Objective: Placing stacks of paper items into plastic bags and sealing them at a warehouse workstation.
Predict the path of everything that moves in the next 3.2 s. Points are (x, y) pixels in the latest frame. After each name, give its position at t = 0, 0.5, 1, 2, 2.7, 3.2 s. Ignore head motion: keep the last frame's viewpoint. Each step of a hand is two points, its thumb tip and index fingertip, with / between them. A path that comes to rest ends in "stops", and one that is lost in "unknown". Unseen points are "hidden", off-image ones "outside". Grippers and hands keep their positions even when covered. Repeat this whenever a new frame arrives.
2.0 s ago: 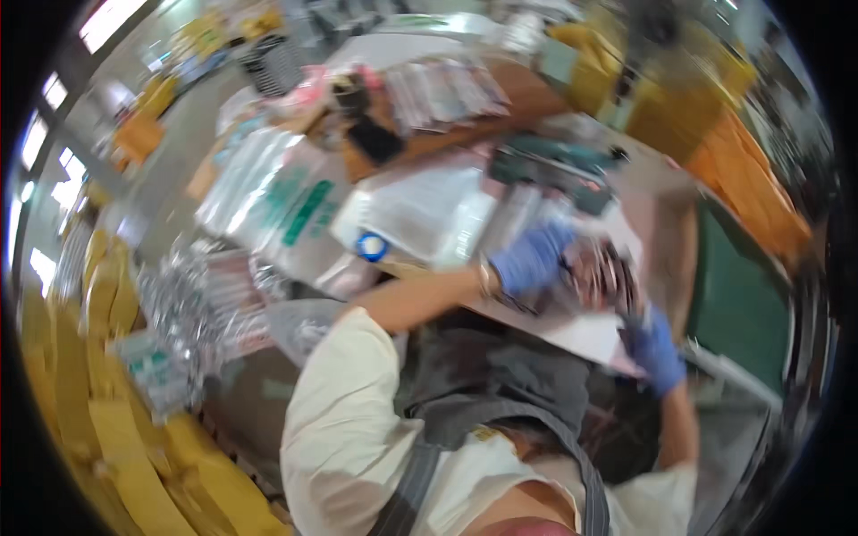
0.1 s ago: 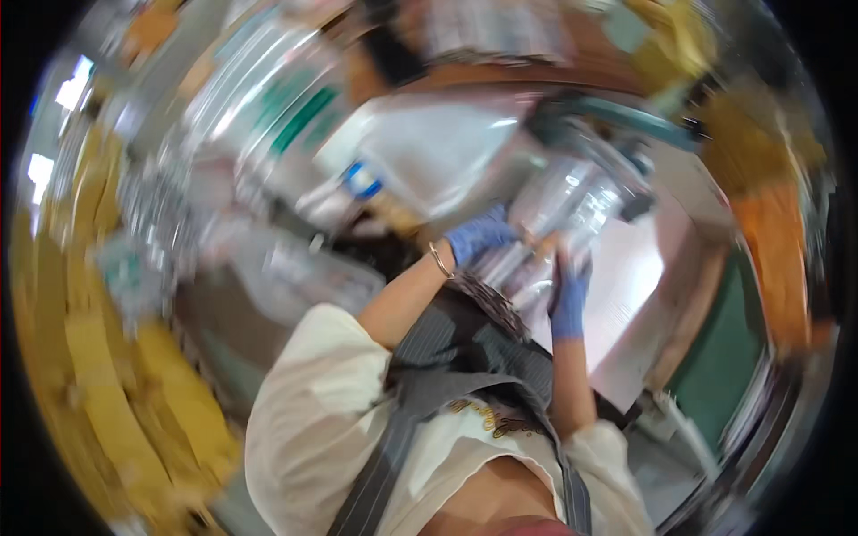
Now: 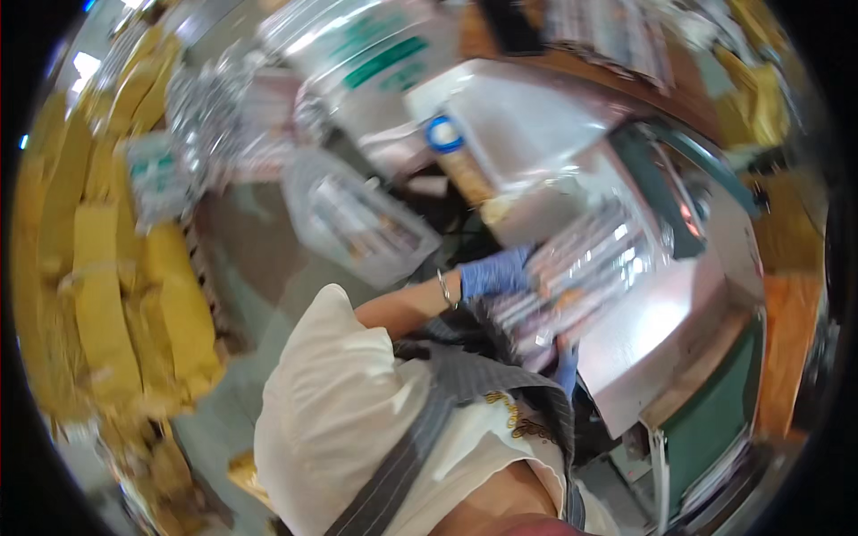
first bagged bundle of paper sleeves: (570, 281) (288, 138) (333, 239) (311, 268) (316, 326) (330, 319)
sealed pack of paper sleeves: (550, 279) (282, 154) (333, 252) hidden hidden hidden
large clear bag with green print: (357, 221) (354, 257) (347, 250) (309, 267) (303, 340) (315, 316)
left hand: (548, 296)/(554, 246) (283, 156)/(289, 148) (301, 225)/(315, 186) (238, 271)/(239, 284) (330, 339)/(293, 313) (377, 303)/(368, 297)
right hand: (562, 328)/(574, 312) (312, 213)/(353, 161) (337, 255)/(349, 201) (384, 250)/(387, 251) (360, 266)/(360, 269) (400, 213)/(407, 201)

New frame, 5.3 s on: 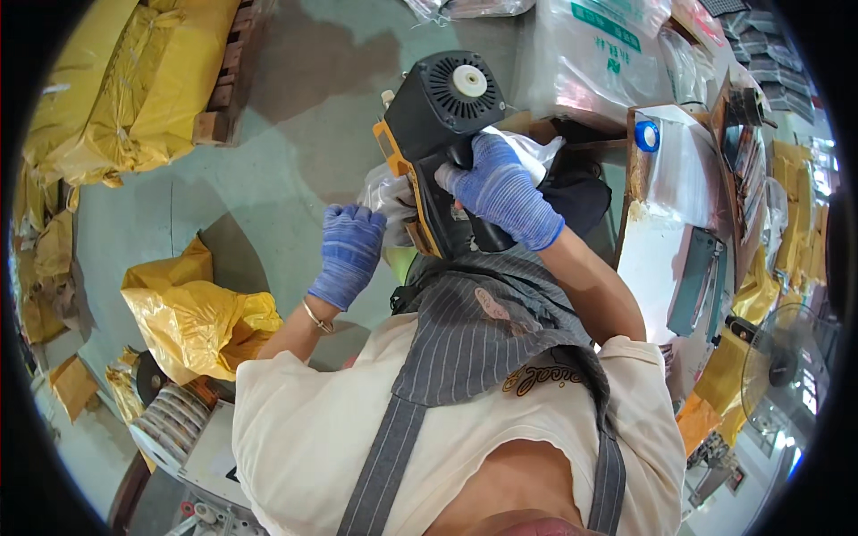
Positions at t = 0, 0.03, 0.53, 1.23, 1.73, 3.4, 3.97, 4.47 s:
first bagged bundle of paper sleeves: hidden hidden hidden (446, 183) (462, 158) hidden hidden hidden
large clear bag with green print: (391, 198) (386, 201) (483, 173) (455, 173) (493, 142) hidden hidden hidden
black and yellow handheld bag stitcher: (440, 145) (433, 146) (362, 172) (553, 113) (573, 138) stops
bundle of long printed paper sleeves: hidden hidden hidden hidden (684, 341) (642, 378) (650, 355) (686, 369)
left hand: (386, 228)/(379, 215) (384, 232)/(377, 216) (313, 225)/(351, 208) (355, 203)/(366, 206) (386, 143)/(385, 153) (662, 352)/(667, 333) (665, 350)/(653, 349) (663, 352)/(648, 355)
right hand: (441, 167)/(452, 153) (435, 173)/(447, 156) (352, 194)/(370, 189) (554, 134)/(554, 121) (525, 139)/(526, 137) (663, 380)/(655, 396) (669, 363)/(656, 350) (653, 361)/(661, 354)

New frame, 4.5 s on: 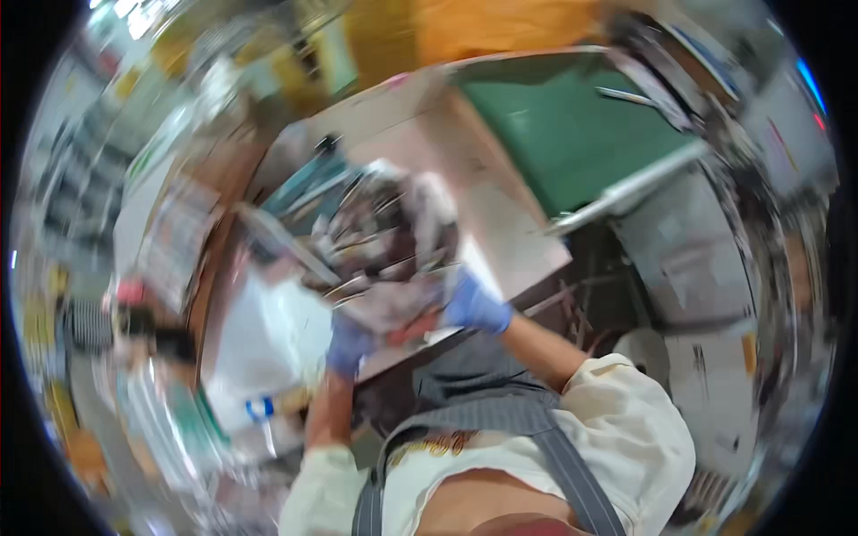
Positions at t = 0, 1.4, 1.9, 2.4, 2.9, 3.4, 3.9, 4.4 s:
bundle of long printed paper sleeves: (389, 248) (386, 392) (401, 378) (398, 397) (395, 380) (404, 375) (430, 360) (253, 271)
small clear plastic bag: hidden (275, 329) (275, 336) (291, 348) (305, 327) (329, 324) (376, 308) (251, 262)
left hand: (399, 313)/(419, 298) (308, 344)/(306, 348) (323, 375)/(303, 359) (329, 371)/(326, 362) (312, 386)/(317, 381) (363, 358)/(374, 346) (416, 365)/(420, 365) (184, 236)/(186, 230)
right hand: (418, 327)/(406, 253) (315, 356)/(321, 360) (347, 331)/(349, 338) (329, 349)/(312, 337) (370, 275)/(355, 286) (369, 331)/(351, 319) (444, 337)/(430, 346) (288, 194)/(284, 186)

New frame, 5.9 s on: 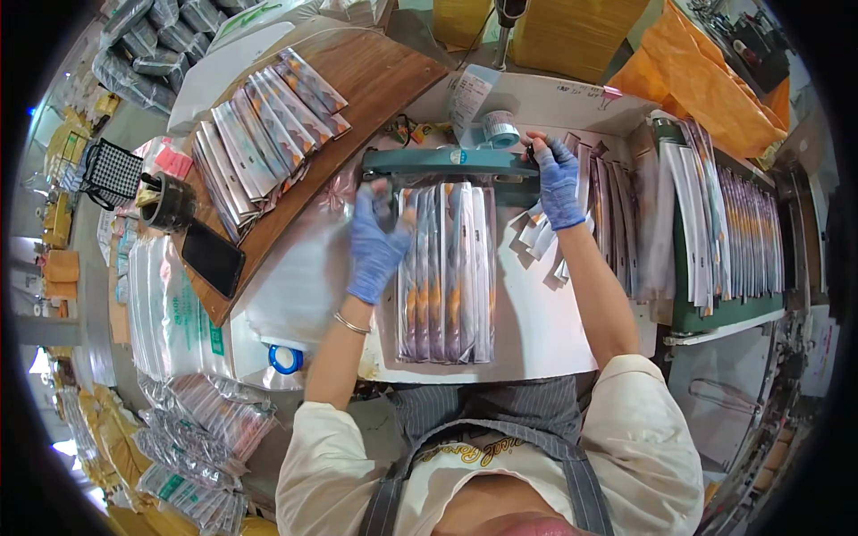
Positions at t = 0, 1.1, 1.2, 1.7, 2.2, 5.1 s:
bundle of long printed paper sleeves: (445, 273) (429, 297) stops
small clear plastic bag: (445, 268) (430, 293) stops
small white label: hidden (163, 303) (163, 339) (217, 308) (215, 322) hidden
large clear bag with green print: (181, 315) (181, 315) (181, 315) (181, 315) (209, 354) (347, 488)
left hand: (413, 205)/(401, 190) (180, 302)/(174, 302) (177, 341)/(175, 344) (227, 309)/(226, 316) (288, 315)/(282, 317) (301, 437)/(299, 440)
right hand: (537, 140)/(529, 135) (531, 69)/(527, 46) (564, 67)/(565, 47) (661, 151)/(657, 134) (672, 233)/(669, 216) (391, 465)/(393, 458)

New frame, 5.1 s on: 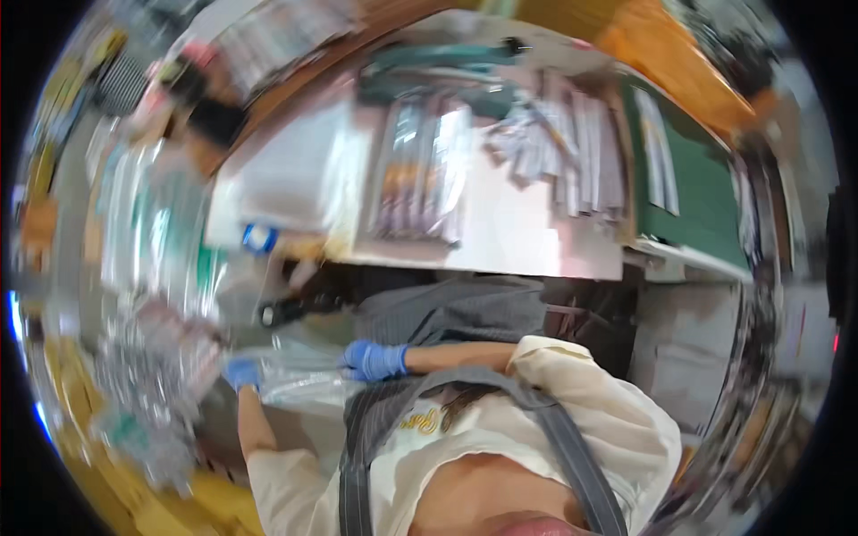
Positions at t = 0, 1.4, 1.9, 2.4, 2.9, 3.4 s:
large clear bag with green print: (303, 375) hidden (331, 357) stops
bundle of long printed paper sleeves: (563, 147) (521, 282) (509, 267) (572, 141) (526, 241) (559, 143)
left hand: (263, 345)/(261, 349) (516, 277)/(513, 258) (517, 265)/(478, 230) (541, 214)/(535, 129) (531, 244)/(524, 202) (548, 185)/(543, 113)
right hand: (355, 364)/(357, 358) (546, 276)/(539, 258) (527, 252)/(525, 247) (564, 212)/(590, 134) (539, 233)/(539, 225) (560, 185)/(574, 120)

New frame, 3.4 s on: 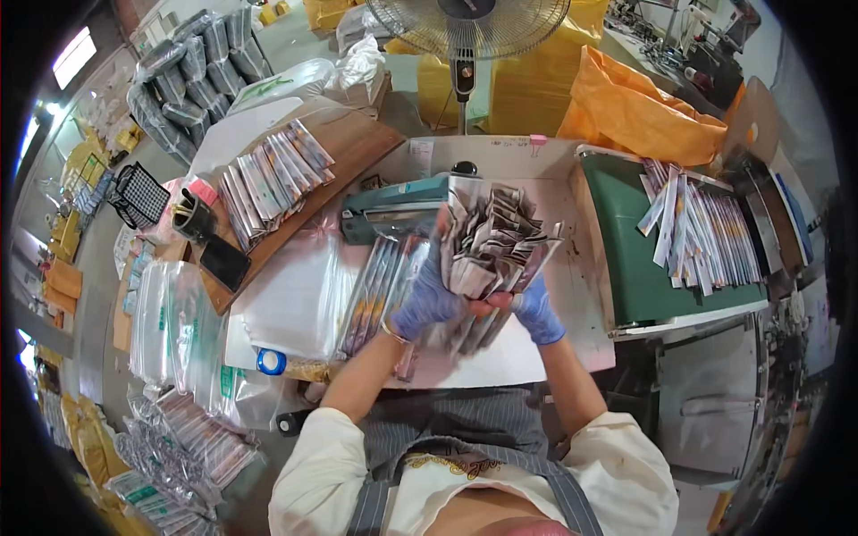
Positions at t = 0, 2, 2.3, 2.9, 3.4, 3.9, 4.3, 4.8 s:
teal heat sealer: (399, 208) (399, 208) (399, 208) (399, 208) (399, 208) (399, 208) (399, 208) (385, 191)
bundle of long printed paper sleeves: (485, 261) (424, 414) (423, 431) (455, 406) (453, 323) (446, 341) (441, 308) (451, 285)
small clear plastic bag: hidden (316, 282) (349, 322) (445, 359) (455, 307) (449, 324) (435, 301) (452, 281)
left hand: (482, 303)/(473, 232) (332, 313)/(320, 285) (362, 380)/(380, 350) (441, 403)/(459, 404) (390, 265)/(389, 243) (420, 297)/(410, 288) (475, 328)/(463, 263) (433, 226)/(440, 219)
right hand: (492, 302)/(505, 228) (395, 340)/(392, 339) (365, 359)/(359, 344) (483, 396)/(473, 382) (532, 305)/(536, 300) (505, 287)/(513, 266) (452, 233)/(446, 218) (425, 129)/(427, 122)

